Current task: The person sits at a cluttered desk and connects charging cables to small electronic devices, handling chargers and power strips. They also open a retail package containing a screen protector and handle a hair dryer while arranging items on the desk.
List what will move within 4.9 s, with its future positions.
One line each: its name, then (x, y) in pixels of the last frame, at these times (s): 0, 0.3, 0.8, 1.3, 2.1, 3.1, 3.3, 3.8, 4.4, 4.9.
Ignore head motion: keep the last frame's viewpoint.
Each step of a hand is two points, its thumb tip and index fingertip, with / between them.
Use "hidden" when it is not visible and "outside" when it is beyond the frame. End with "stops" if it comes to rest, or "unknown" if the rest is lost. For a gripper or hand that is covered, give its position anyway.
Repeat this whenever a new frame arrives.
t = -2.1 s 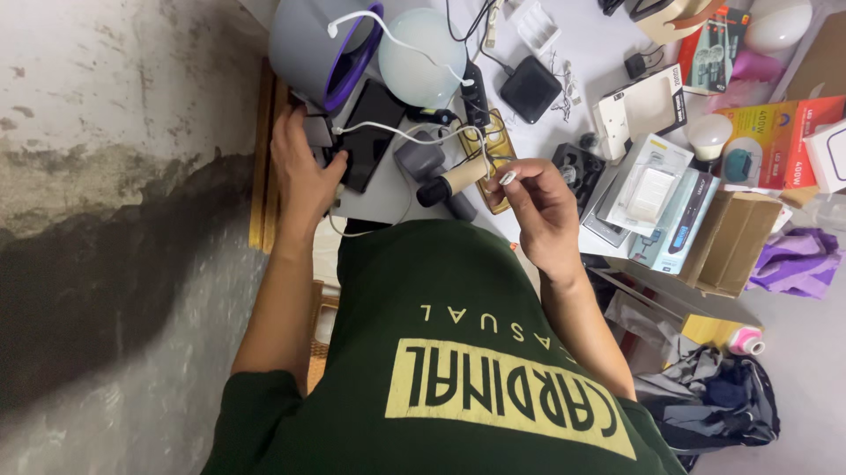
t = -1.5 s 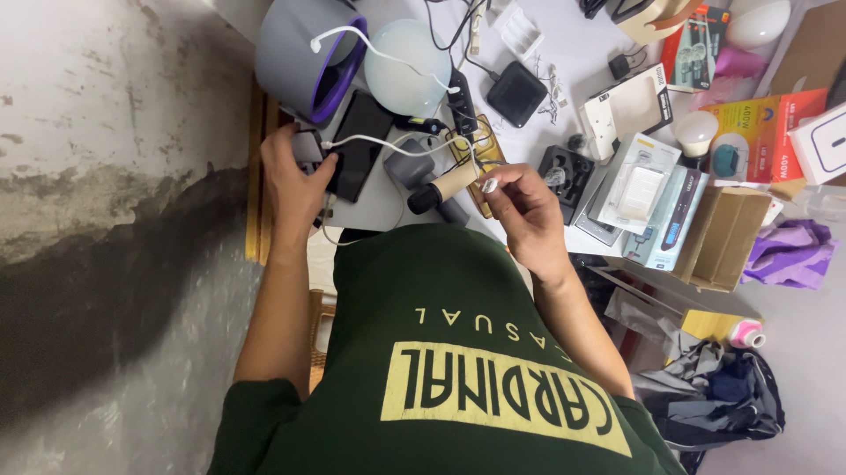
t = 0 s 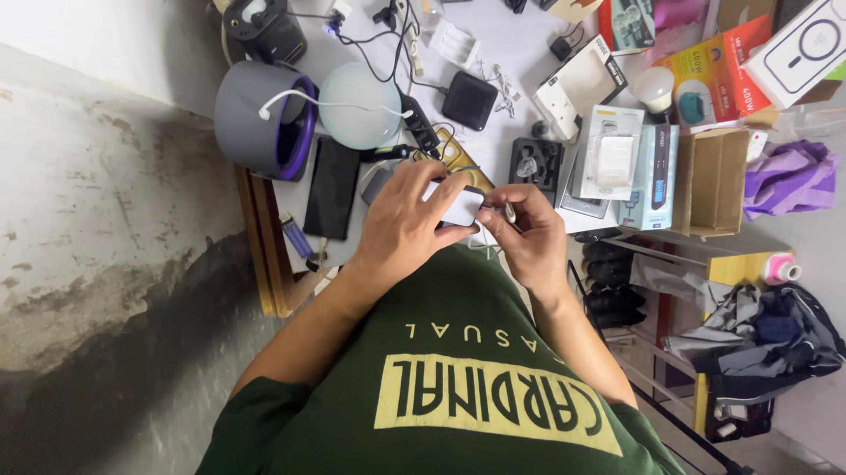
white and black power bank with stand: (455, 203) (457, 203) (413, 179) (466, 196) (548, 88) (511, 39) (510, 44) (507, 41) hidden hidden
short white charging cable: (486, 244) (488, 242) (495, 234) (485, 246) (508, 152) (491, 124) (490, 125) (498, 127) (529, 159) (517, 231)
cream microphone with black head: (457, 178) (457, 178) (457, 178) (454, 182) (450, 186) (432, 183) (433, 184) (430, 190) (426, 197) (427, 199)
left hand: (466, 234)/(465, 177) (469, 231)/(477, 176) (440, 204)/(428, 151) (478, 225)/(487, 162) (437, 193)/(439, 168) (419, 196)/(420, 174) (419, 196)/(417, 177) (419, 209)/(412, 189) (419, 229)/(401, 197) (416, 215)/(402, 200)
right hand: (482, 217)/(492, 200) (485, 214)/(491, 202) (514, 206)/(508, 196) (481, 210)/(484, 213) (557, 103)/(552, 117) (526, 46)/(521, 64) (528, 52)/(524, 67) (538, 55)/(525, 65) (603, 100)/(578, 106) (541, 175)/(531, 178)

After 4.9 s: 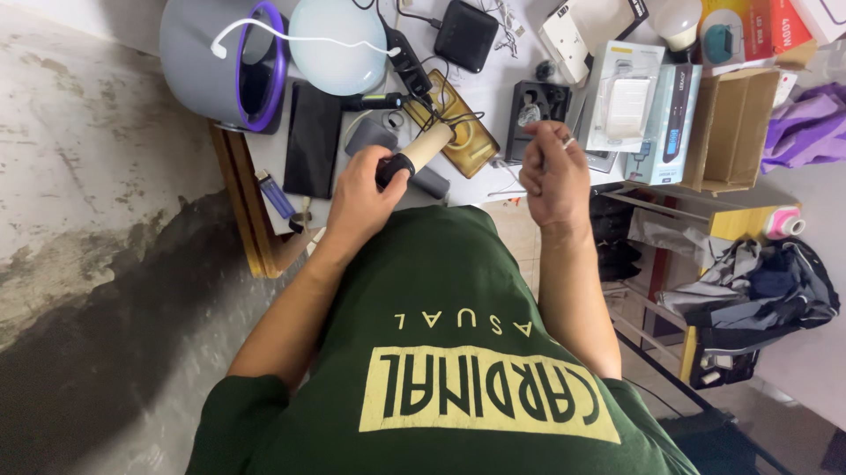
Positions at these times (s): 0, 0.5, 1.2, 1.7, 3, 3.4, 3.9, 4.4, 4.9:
short white charging cable: (516, 190) (480, 205) (467, 189) (465, 189) (459, 187) (457, 188) (457, 188) (464, 173) (460, 170)
thin black charging cable: (465, 117) (484, 111) (483, 91) (484, 89) (456, 94) (456, 95) (455, 94) (463, 75) (463, 75)
left hand: (404, 171)/(388, 153) (405, 173)/(396, 160) (393, 166)/(406, 173) (389, 164)/(408, 178) (434, 179)/(413, 166) (432, 180)/(416, 168) (431, 177)/(415, 168) (438, 166)/(421, 159) (436, 163)/(413, 148)
right hand: (545, 126)/(533, 130) (496, 145)/(488, 147) (485, 125)/(478, 125) (484, 126)/(486, 128) (444, 134)/(448, 136) (443, 133)/(448, 140) (443, 133)/(449, 139) (472, 102)/(455, 108) (450, 118)/(446, 119)

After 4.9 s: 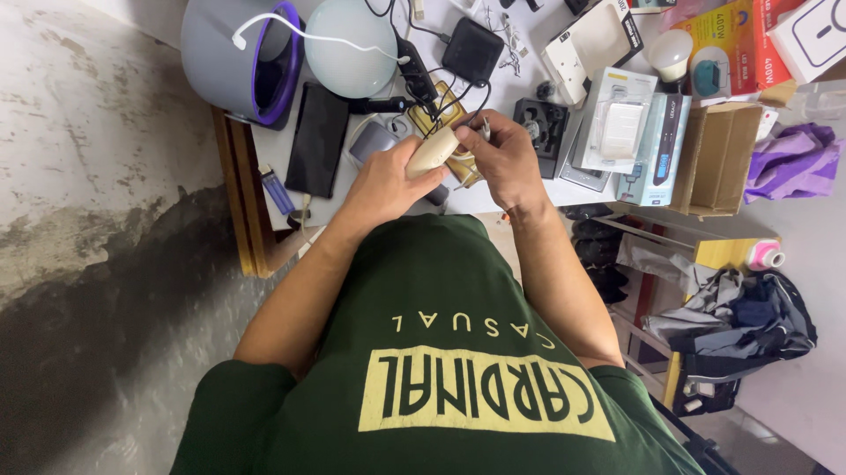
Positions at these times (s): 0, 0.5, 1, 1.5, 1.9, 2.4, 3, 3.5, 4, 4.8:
short white charging cable: (468, 182) (463, 187) (458, 188) (458, 188) (459, 190) (462, 194) (456, 189) (481, 181) (475, 192) (537, 78)
cream microphone with black head: (431, 154) (427, 157) (426, 155) (426, 153) (420, 158) (413, 166) (411, 165) (390, 132) (389, 141) (407, 154)
thin black charging cable: (481, 91) (476, 94) (476, 93) (477, 93) (473, 104) (466, 123) (463, 121) (487, 109) (445, 130) (445, 130)
left hand: (446, 173)/(424, 157) (440, 174)/(418, 161) (439, 172)/(418, 161) (438, 170)/(418, 163) (430, 180)/(407, 171) (421, 190)/(402, 179) (416, 187)/(403, 179) (402, 156)/(389, 147) (408, 151)/(404, 144) (426, 170)/(419, 153)
right hand: (462, 132)/(457, 132) (454, 129)/(449, 130) (455, 130)/(452, 133) (456, 126)/(454, 133) (450, 141)/(451, 129) (444, 159)/(442, 148) (445, 157)/(438, 147) (474, 136)/(478, 124) (469, 144)/(472, 130) (585, 22)/(575, 9)

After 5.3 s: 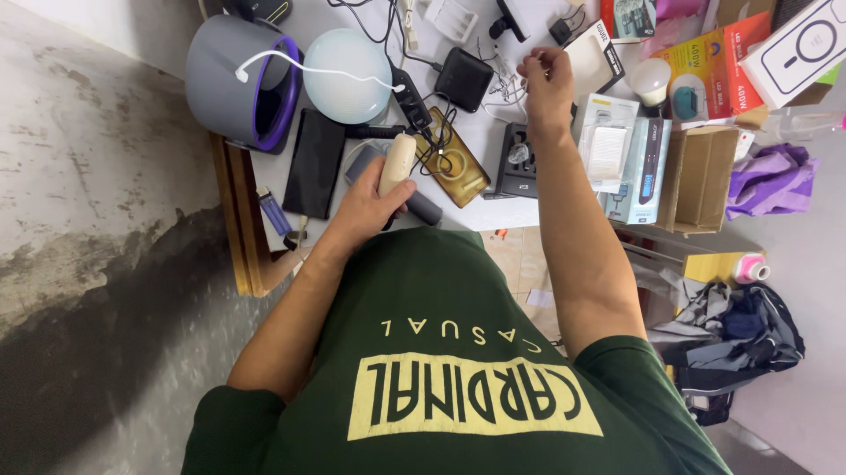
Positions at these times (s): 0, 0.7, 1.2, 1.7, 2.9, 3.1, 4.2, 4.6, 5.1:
cream microphone with black head: (395, 169) (358, 177) (326, 192) (322, 191) (370, 126) (372, 121) (356, 121) (339, 134) (327, 139)
thin black charging cable: (440, 148) (440, 148) (440, 148) (421, 152) (422, 142) (423, 141) (428, 142) (427, 128) (436, 109)
left hand: (414, 184)/(408, 170) (375, 189)/(366, 170) (341, 198)/(332, 186) (337, 196)/(331, 179) (397, 130)/(388, 117) (399, 128)/(390, 113) (379, 131)/(363, 115) (364, 144)/(349, 128) (353, 146)/(338, 138)
right hand: (530, 60)/(533, 53) (512, 78)/(520, 62) (473, 104)/(468, 98) (423, 122)/(415, 114) (439, 104)/(433, 101) (440, 103)/(434, 99) (437, 105)/(438, 98) (427, 125)/(446, 113) (413, 147)/(399, 119)

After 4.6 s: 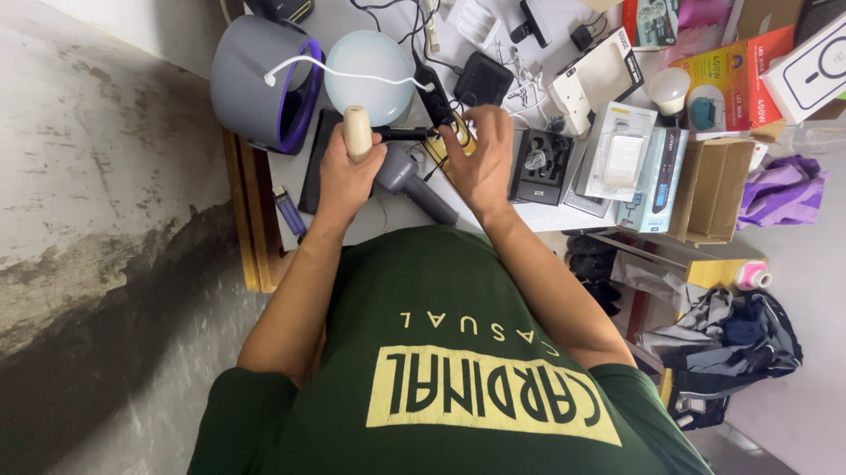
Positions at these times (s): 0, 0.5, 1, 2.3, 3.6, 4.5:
cream microphone with black head: (357, 136) (344, 141) (344, 144) (344, 150) (348, 148) (421, 162)
small black flashlight: (402, 133) (389, 134) (399, 135) (405, 151) (414, 145) (688, 76)
thin black charging cable: (452, 137) (471, 134) stops
left hand: (381, 147)/(367, 131) (370, 148)/(355, 140) (371, 150)/(355, 141) (371, 146)/(360, 141) (377, 148)/(367, 136) (440, 165)/(436, 152)
right hand: (446, 130)/(466, 119) (428, 150)/(416, 122) (425, 146)/(423, 131) (441, 155)/(436, 143) (451, 172)/(447, 153) (682, 87)/(712, 78)

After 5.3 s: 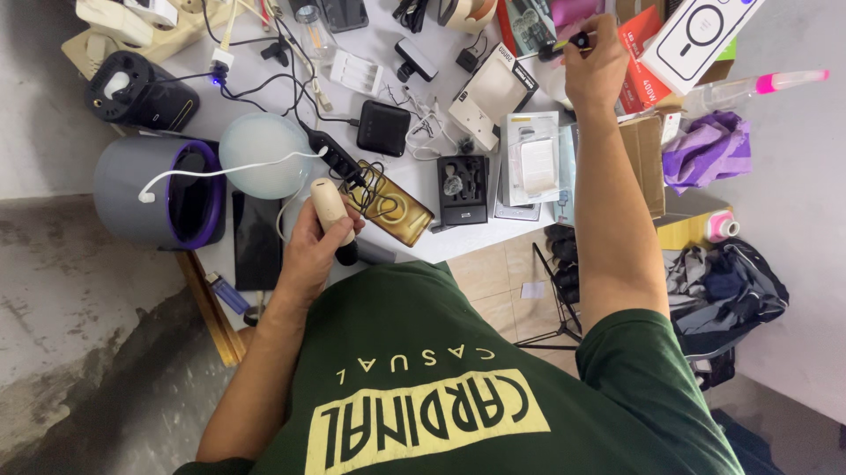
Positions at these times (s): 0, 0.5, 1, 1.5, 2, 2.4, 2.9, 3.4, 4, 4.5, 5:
cream microphone with black head: (332, 215) (330, 215) (332, 216) (360, 200) (407, 207) (545, 83) (519, 22) (513, 4) (510, 10) (490, 23) (490, 23)
small black flashlight: (566, 46) (558, 61) stops
left hand: (348, 220)/(344, 202) (346, 220)/(343, 202) (348, 221)/(346, 202) (374, 212)/(368, 182) (411, 229)/(398, 191) (349, 209)/(345, 191) (350, 214)/(352, 201) (348, 214)/(346, 200) (336, 210)/(337, 201) (318, 209)/(319, 200) (308, 216)/(309, 210)
right hand: (572, 46)/(584, 29) (563, 58)/(578, 44) (556, 69)/(573, 47) (496, 103)/(500, 84) (416, 214)/(415, 186) (554, 105)/(559, 110) (519, 37)/(535, 48) (506, 21)/(531, 16) (498, 28)/(523, 17) (464, 57)/(475, 46) (326, 161)/(314, 151)

